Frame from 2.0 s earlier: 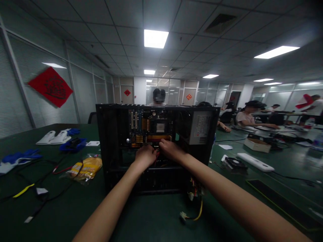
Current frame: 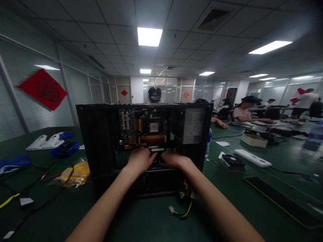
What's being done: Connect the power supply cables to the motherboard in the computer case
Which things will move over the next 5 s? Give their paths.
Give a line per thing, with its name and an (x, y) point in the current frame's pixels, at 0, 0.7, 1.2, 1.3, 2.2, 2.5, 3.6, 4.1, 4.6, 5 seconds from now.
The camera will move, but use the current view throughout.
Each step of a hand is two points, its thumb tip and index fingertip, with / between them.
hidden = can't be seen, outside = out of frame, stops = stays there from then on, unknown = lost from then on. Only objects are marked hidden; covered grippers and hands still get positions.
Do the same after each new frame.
multicolored power cable bundle with black connector: (154, 156) (153, 157) (151, 163) (151, 161) (150, 163) (150, 172) (143, 160) (155, 128) stops
left hand: (156, 154)/(149, 161) (152, 148)/(153, 156) (149, 141)/(151, 158) (145, 138)/(149, 156) (152, 138)/(148, 160) (160, 150)/(147, 168) (151, 140)/(153, 147) (149, 137)/(151, 137) (149, 136)/(148, 128) (150, 133)/(146, 125)
right hand: (160, 165)/(163, 163) (152, 149)/(159, 159) (160, 128)/(161, 148) (165, 125)/(162, 146) (158, 134)/(158, 156) (150, 155)/(156, 168) (143, 172)/(151, 175) (161, 137)/(160, 147) (161, 136)/(159, 148) (158, 137)/(162, 155)

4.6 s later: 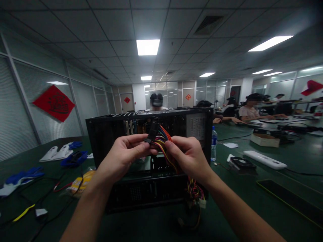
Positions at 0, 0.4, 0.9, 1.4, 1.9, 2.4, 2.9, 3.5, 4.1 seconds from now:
left hand: (153, 145)/(151, 136) (153, 142)/(150, 134) (153, 138)/(151, 130) (153, 138)/(151, 130) (154, 139)/(152, 131) (154, 140)/(152, 131) (152, 137)/(151, 129) (155, 138)/(154, 130) (159, 141)/(160, 134)
right hand: (164, 144)/(163, 156) (161, 145)/(166, 162) (159, 144)/(156, 160) (161, 143)/(152, 156) (162, 143)/(153, 156) (162, 143)/(152, 156) (160, 144)/(153, 156) (158, 142)/(151, 150) (159, 140)/(159, 152)

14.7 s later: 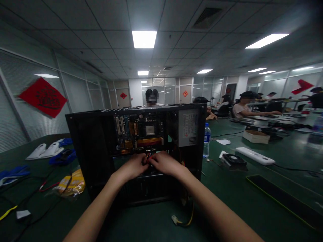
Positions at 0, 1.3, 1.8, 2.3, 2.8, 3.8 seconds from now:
multicolored power cable bundle with black connector: (149, 159) (151, 162) (147, 160) (137, 166) (155, 127) (171, 123)
left hand: (146, 165)/(145, 165) (148, 160)/(146, 164) (143, 146)/(144, 165) (138, 144)/(136, 155) unknown
right hand: (150, 160)/(146, 164) (151, 168)/(155, 166) (148, 140)/(148, 154) (135, 174)/(150, 181) (146, 123)/(148, 147) (182, 116)/(152, 150)

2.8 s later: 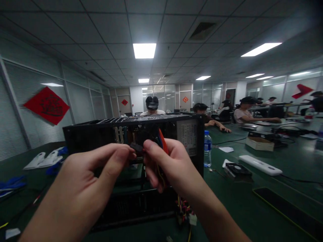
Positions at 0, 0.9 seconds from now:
multicolored power cable bundle with black connector: (150, 143) (166, 139)
right hand: (141, 140)/(143, 163) (177, 133)/(148, 167)

